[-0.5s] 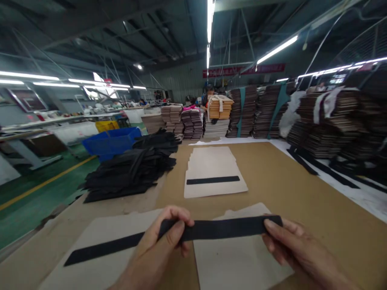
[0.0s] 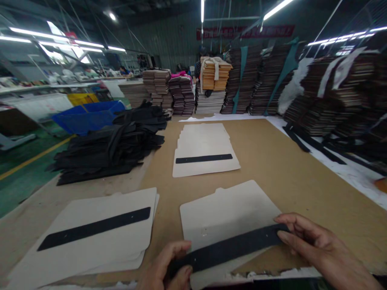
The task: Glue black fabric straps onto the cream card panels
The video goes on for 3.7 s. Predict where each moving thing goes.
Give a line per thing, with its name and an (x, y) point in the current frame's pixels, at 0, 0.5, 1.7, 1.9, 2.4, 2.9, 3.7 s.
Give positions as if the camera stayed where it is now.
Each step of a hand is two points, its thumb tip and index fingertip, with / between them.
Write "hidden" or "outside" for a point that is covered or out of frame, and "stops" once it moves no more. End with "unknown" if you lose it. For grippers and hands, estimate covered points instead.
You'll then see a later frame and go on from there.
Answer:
black fabric strap: (230, 249) (229, 220) (228, 218) (228, 218) (236, 220) (233, 220) (234, 218)
right hand: (278, 232)/(272, 224) (265, 203)/(262, 199) (265, 200)/(261, 198) (265, 201)/(262, 198) (267, 205)/(263, 205) stops

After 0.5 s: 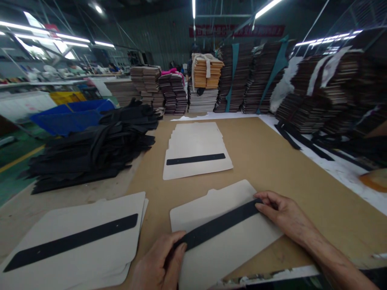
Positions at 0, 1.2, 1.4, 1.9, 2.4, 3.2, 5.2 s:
black fabric strap: (221, 224) (220, 221) (220, 221) (229, 223) (226, 223) (226, 221) (196, 164)
cream card panel: (223, 230) (223, 230) (223, 230) (223, 230) (223, 230) (223, 230) (195, 163)
left hand: (182, 247)/(186, 237) (184, 243)/(186, 229) (186, 242)/(186, 229) (187, 260)/(193, 251) (185, 244)/(189, 241) (183, 246)/(192, 227) (159, 175)/(173, 168)
right hand: (257, 204)/(254, 199) (257, 200)/(254, 198) (257, 202)/(255, 198) (259, 205)/(256, 205) (259, 206)/(257, 205) (258, 206)/(256, 205) (233, 170)/(218, 163)

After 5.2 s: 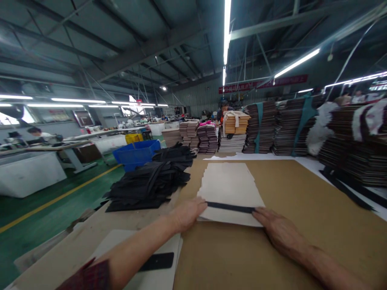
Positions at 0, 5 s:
left hand: (196, 213)/(209, 208) (103, 270)/(93, 277)
right hand: (272, 222)/(253, 210) (267, 236)/(275, 232)

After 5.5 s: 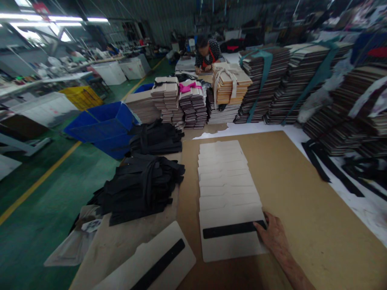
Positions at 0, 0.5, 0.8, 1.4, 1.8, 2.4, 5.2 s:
cream card panel with black strap: (234, 231) (242, 225) hidden hidden hidden hidden hidden
cream card panel with black strap: (181, 265) (203, 267) (232, 250) (238, 249) (246, 252) stops
right hand: (257, 221)/(264, 213) (238, 234)/(229, 224) (266, 240)/(263, 238) (264, 235)/(264, 225) (256, 193)/(256, 186) (252, 193)/(251, 187) unknown

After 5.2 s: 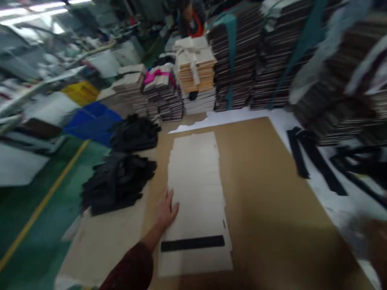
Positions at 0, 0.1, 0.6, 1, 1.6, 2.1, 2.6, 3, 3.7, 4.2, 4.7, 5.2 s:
glue bottle with green nozzle: hidden hidden (262, 251) (210, 263) (170, 258) (162, 260) (159, 262) (162, 260) (164, 260) (170, 258) (179, 257) (183, 257)
left hand: (174, 206)/(170, 193) (174, 207)/(170, 194) (169, 205)/(163, 192) (170, 271)/(178, 255) (181, 271)/(184, 254) (182, 270)/(185, 254) (182, 272)/(185, 254) (181, 273)/(184, 256) (182, 273)/(184, 254) (179, 270)/(182, 250) (173, 272)/(181, 252) (173, 271)/(181, 251)

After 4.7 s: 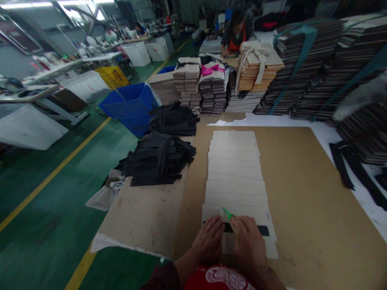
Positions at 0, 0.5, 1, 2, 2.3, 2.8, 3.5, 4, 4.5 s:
glue bottle with green nozzle: (238, 226) (241, 227) (251, 229) (280, 234) (273, 233) (274, 233) (277, 218) (274, 219) (264, 217)
right hand: (240, 232)/(231, 223) (243, 232)/(234, 224) (254, 233)/(246, 223) (276, 235)/(272, 226) (271, 235)/(267, 225) (269, 233)/(267, 226) (272, 216)/(274, 212) (274, 221)/(269, 212) (263, 217)/(260, 212)

